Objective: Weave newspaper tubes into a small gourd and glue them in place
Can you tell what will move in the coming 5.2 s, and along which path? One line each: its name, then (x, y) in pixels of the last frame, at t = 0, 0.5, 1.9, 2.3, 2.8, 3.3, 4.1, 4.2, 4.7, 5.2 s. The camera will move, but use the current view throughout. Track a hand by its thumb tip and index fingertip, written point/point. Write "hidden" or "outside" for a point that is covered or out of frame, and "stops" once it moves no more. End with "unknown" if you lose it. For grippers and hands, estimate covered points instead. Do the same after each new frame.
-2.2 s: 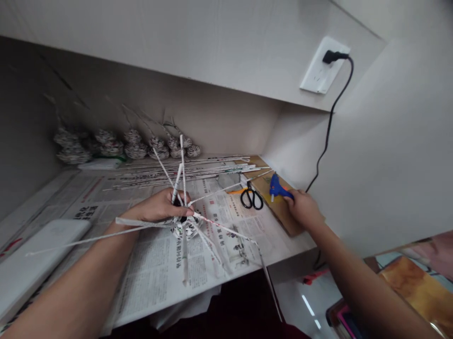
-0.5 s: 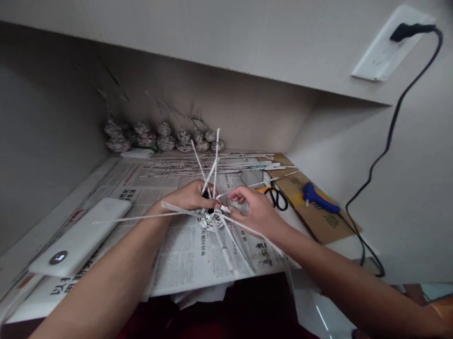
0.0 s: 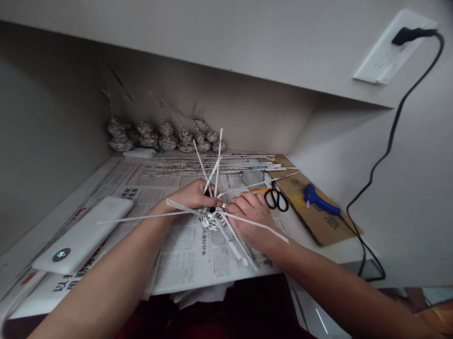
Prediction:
partly woven newspaper gourd with spokes: (212, 217) (213, 218) (213, 219) (213, 220) (210, 212) (213, 209) (214, 202) stops
left hand: (223, 206)/(220, 204) (223, 210)/(220, 207) (225, 210)/(224, 207) (224, 209)/(223, 207) (220, 198)/(218, 197) (221, 194)/(218, 193) (215, 190)/(217, 189) (216, 190)/(217, 184) stops
right hand: (228, 214)/(228, 211) (232, 208)/(231, 209) (229, 210)/(234, 206) (227, 208)/(229, 213) (258, 223)/(262, 238) (251, 213)/(253, 216) (226, 189)/(222, 189) (225, 189)/(222, 189) (223, 189)/(226, 194) (224, 190)/(225, 180)

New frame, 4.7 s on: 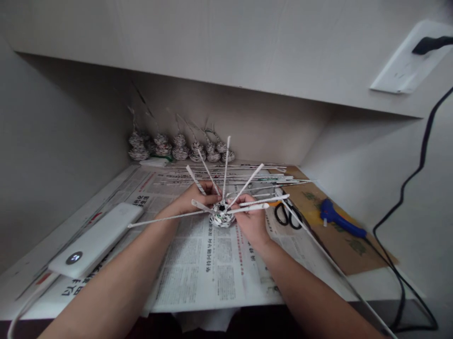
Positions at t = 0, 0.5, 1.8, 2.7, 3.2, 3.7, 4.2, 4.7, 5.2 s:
partly woven newspaper gourd with spokes: (222, 215) (222, 216) (227, 221) (229, 222) (230, 220) (231, 223) stops
left hand: (223, 201)/(220, 197) (224, 204)/(222, 197) (228, 203)/(228, 201) (231, 206)/(228, 203) (230, 205)/(228, 202) (234, 207)/(234, 207) (232, 208)/(232, 207) (235, 207)/(232, 206) (232, 214)/(229, 209)
right hand: (230, 201)/(233, 206) (231, 202)/(232, 191) (234, 202)/(236, 195) (240, 192)/(244, 193) (239, 198)/(241, 191) (253, 181)/(249, 188) (237, 198)/(240, 202) (238, 195)/(240, 200) (233, 196)/(233, 197)

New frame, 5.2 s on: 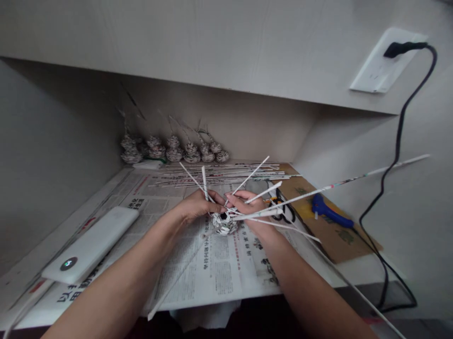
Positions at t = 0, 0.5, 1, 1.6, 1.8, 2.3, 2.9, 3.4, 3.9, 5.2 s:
partly woven newspaper gourd with spokes: (224, 222) (223, 217) (219, 213) (220, 215) (221, 215) (210, 214) (193, 207) (209, 208) (211, 209) (216, 212)
left hand: (227, 211)/(225, 207) (224, 204)/(219, 201) (218, 199)/(214, 196) (223, 202)/(216, 198) (223, 201)/(217, 198) (213, 202)/(212, 200) (194, 196)/(193, 192) (209, 196)/(204, 194) (213, 197)/(210, 195) (222, 198)/(218, 196)
right hand: (228, 195)/(228, 196) (236, 195)/(237, 193) (229, 201)/(227, 201) (233, 204)/(233, 203) (231, 202)/(229, 198) (245, 196)/(245, 185) (280, 165)/(285, 162) (218, 197)/(217, 195) (218, 194)/(214, 193) unknown

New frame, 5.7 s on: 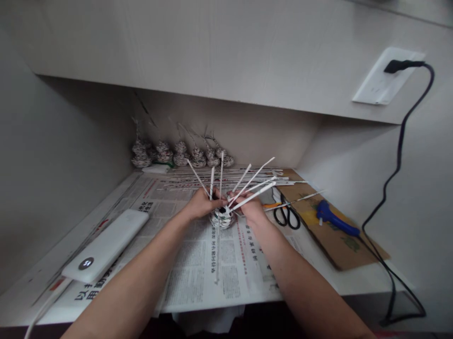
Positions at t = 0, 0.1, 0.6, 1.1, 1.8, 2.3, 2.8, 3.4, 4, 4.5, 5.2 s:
left hand: (230, 203)/(223, 203) (230, 203)/(224, 201) (228, 203)/(223, 197) (228, 203)/(221, 192) (223, 204)/(220, 192) (224, 203)/(222, 191) (225, 202)/(219, 188) (219, 208)/(222, 186) (215, 189)/(209, 191) (217, 182)/(210, 195) (221, 194)/(216, 196)
right hand: (229, 193)/(233, 196) (229, 193)/(233, 195) (230, 193)/(235, 193) (229, 199)/(232, 196) (229, 205)/(232, 203) (227, 206)/(229, 199) (227, 199)/(229, 202) (227, 200)/(230, 203) (224, 201)/(228, 205) (223, 202)/(226, 207) (228, 200)/(227, 201)

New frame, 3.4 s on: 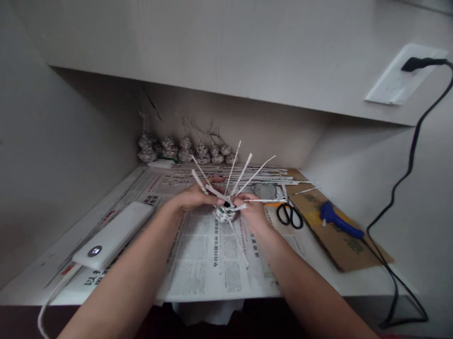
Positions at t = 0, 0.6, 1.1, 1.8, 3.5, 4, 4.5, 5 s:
left hand: (222, 204)/(226, 183) (219, 186)/(213, 187) (221, 178)/(214, 191) (224, 190)/(220, 192) (227, 199)/(226, 195) (231, 201)/(229, 197) (233, 202)/(230, 194) (231, 204)/(227, 200)
right hand: (231, 197)/(233, 200) (228, 198)/(231, 202) (226, 199)/(229, 203) (232, 197)/(230, 197) (233, 196)/(238, 207) (237, 199)/(238, 204) (231, 196)/(232, 198) (237, 191)/(240, 185)

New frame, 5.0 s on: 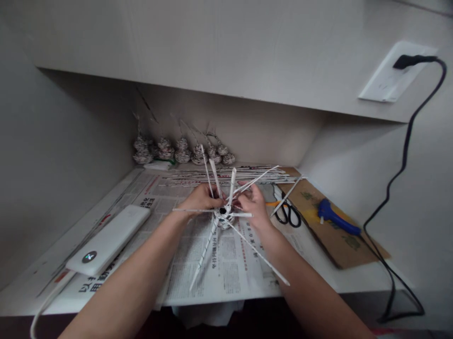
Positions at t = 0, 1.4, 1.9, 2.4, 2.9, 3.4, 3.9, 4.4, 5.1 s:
right hand: (234, 191)/(238, 185) (231, 191)/(233, 197) (230, 192)/(228, 193) (232, 197)/(235, 199) (234, 192)/(239, 194) (226, 201)/(227, 196) (222, 218)/(224, 199) (233, 195)/(234, 199) (238, 187)/(237, 186)

